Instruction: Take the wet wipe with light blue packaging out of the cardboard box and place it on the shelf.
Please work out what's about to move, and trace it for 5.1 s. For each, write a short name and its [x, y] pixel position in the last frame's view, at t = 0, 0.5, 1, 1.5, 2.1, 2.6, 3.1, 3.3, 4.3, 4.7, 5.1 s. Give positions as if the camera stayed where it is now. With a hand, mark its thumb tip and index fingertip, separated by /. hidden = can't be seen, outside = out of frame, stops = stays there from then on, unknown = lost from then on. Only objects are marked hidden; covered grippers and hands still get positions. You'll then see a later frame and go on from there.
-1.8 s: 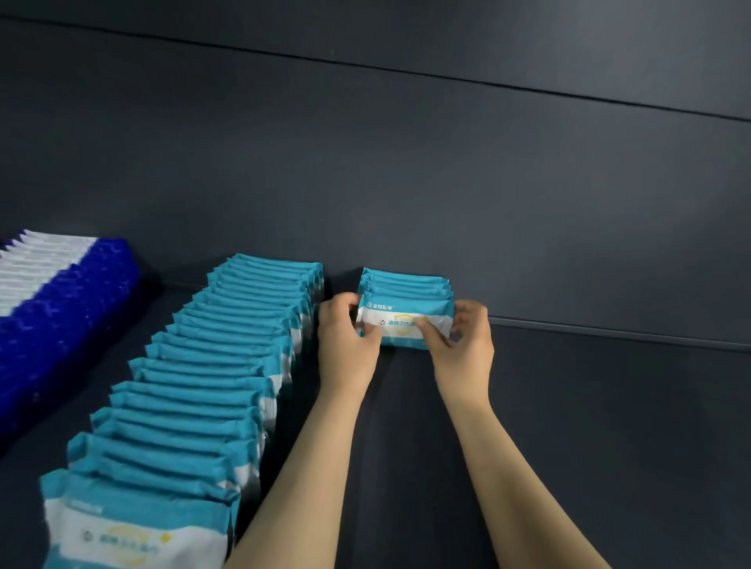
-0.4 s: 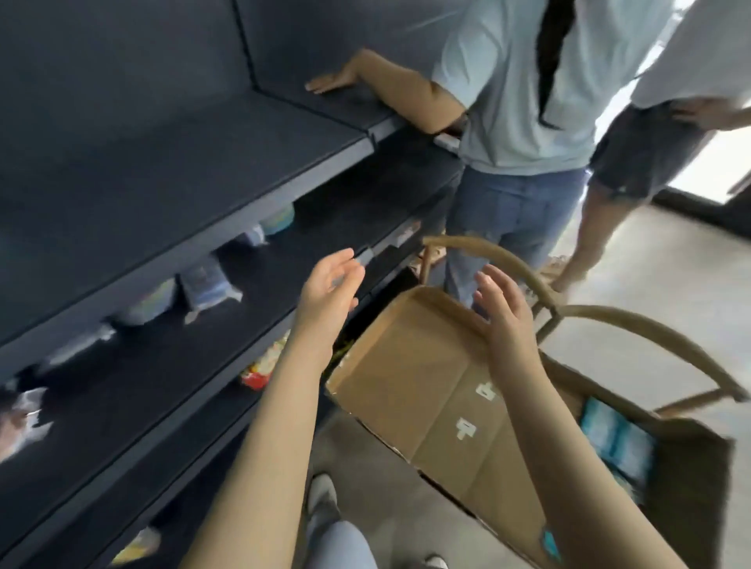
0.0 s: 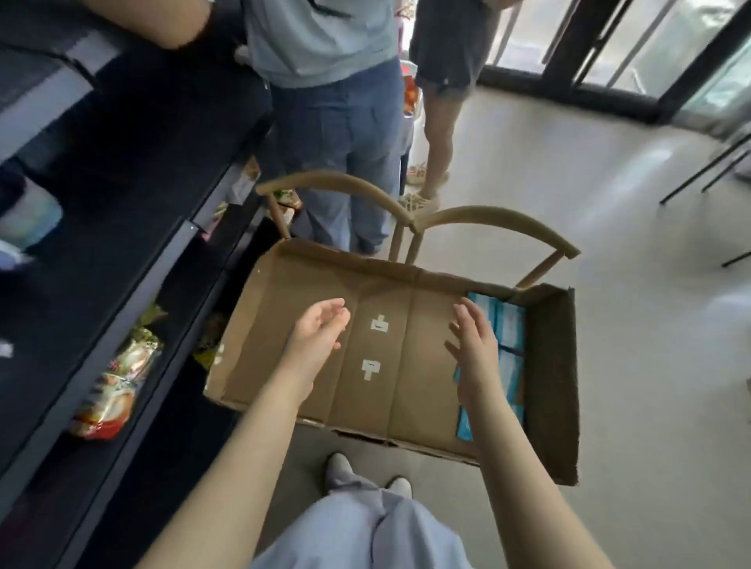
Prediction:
light blue wet wipe pack: [482, 309] [482, 309] [482, 309] [482, 313] [420, 337] [174, 434] outside hidden outside hidden hidden
light blue wet wipe pack: [510, 325] [510, 325] [510, 325] [503, 326] [471, 328] [291, 365] outside outside outside outside outside
left hand: [344, 309]/[347, 301] [415, 332]/[412, 333] [474, 315]/[461, 317] [473, 325]/[471, 325] [412, 351]/[410, 349] [133, 468]/[145, 445] unknown
right hand: [460, 307]/[462, 297] [519, 337]/[522, 341] [522, 323]/[521, 328] [510, 338]/[517, 336] [484, 342]/[481, 341] [305, 377]/[304, 350] outside outside outside outside outside

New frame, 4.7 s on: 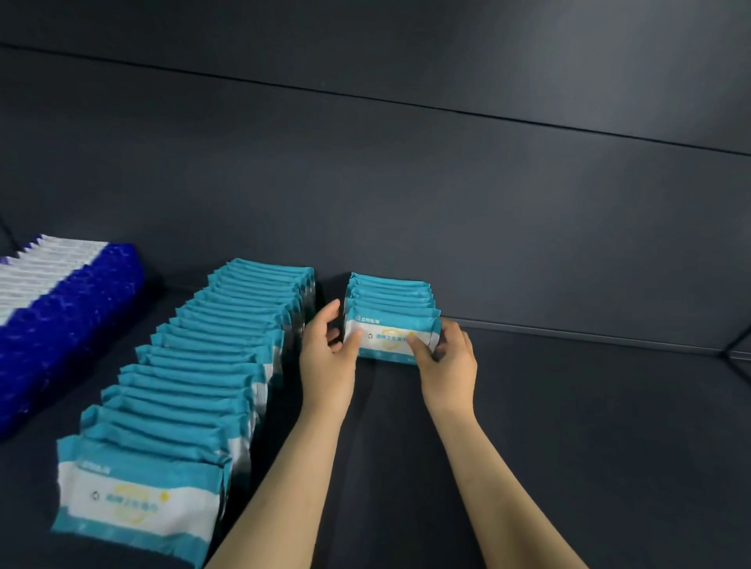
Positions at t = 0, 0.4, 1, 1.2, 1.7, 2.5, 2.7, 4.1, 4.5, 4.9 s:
left hand: [355, 325]/[338, 299] [349, 338]/[338, 303] [655, 483]/[639, 425] outside outside unknown
right hand: [412, 336]/[426, 321] [407, 337]/[431, 318] outside outside unknown

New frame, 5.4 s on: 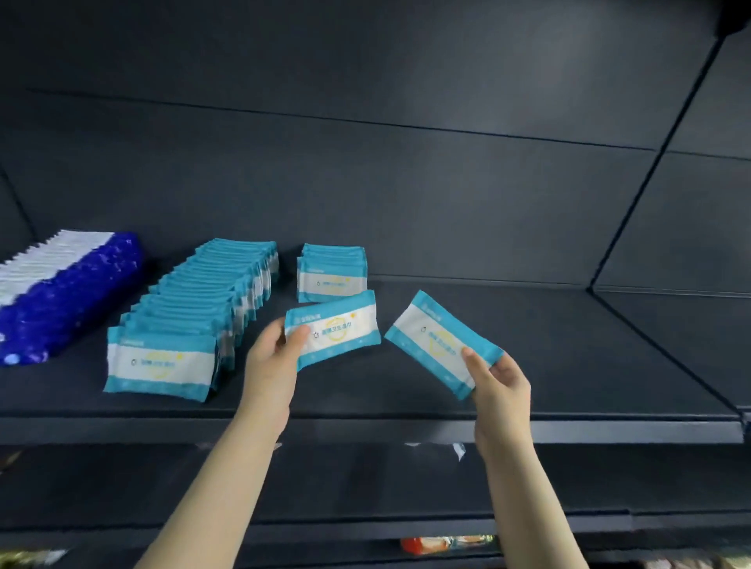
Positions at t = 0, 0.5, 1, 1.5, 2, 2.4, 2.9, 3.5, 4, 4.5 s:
light blue wet wipe pack: [333, 328] [342, 306] [322, 284] hidden hidden hidden hidden hidden hidden hidden
light blue wet wipe pack: [442, 344] [427, 327] [365, 302] [335, 292] stops
left hand: [303, 325]/[304, 315] [314, 299]/[312, 293] [301, 278]/[299, 268] [307, 269]/[292, 257] [319, 285]/[300, 259] [328, 294]/[306, 268] [533, 511]/[521, 453] outside outside outside
right hand: [468, 349]/[466, 343] [447, 328]/[449, 324] [383, 298]/[386, 290] [348, 286]/[361, 277] [356, 302]/[363, 288] [396, 305]/[416, 293] outside unknown

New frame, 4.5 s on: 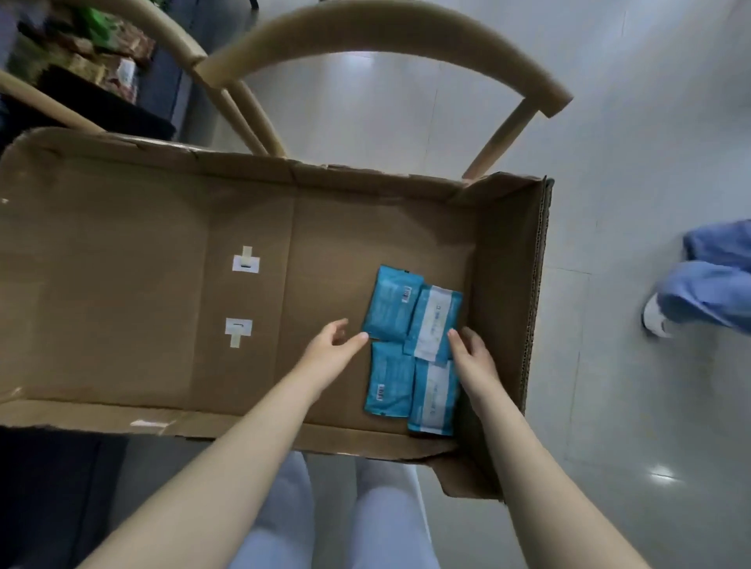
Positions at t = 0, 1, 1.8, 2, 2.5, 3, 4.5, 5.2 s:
left hand: [365, 328]/[347, 314] [368, 300]/[369, 302] unknown
right hand: [450, 327]/[464, 324] [445, 311]/[446, 307] unknown

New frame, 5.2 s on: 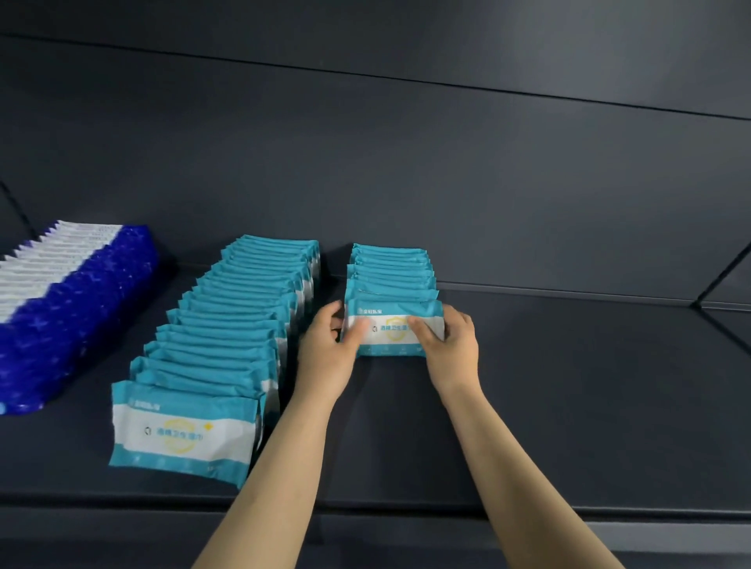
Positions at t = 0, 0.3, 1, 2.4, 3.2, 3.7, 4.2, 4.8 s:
left hand: [361, 319]/[346, 301] [357, 332]/[348, 303] [367, 331]/[347, 309] outside outside outside outside outside
right hand: [414, 316]/[420, 310] [405, 311]/[414, 304] [471, 339]/[482, 324] unknown

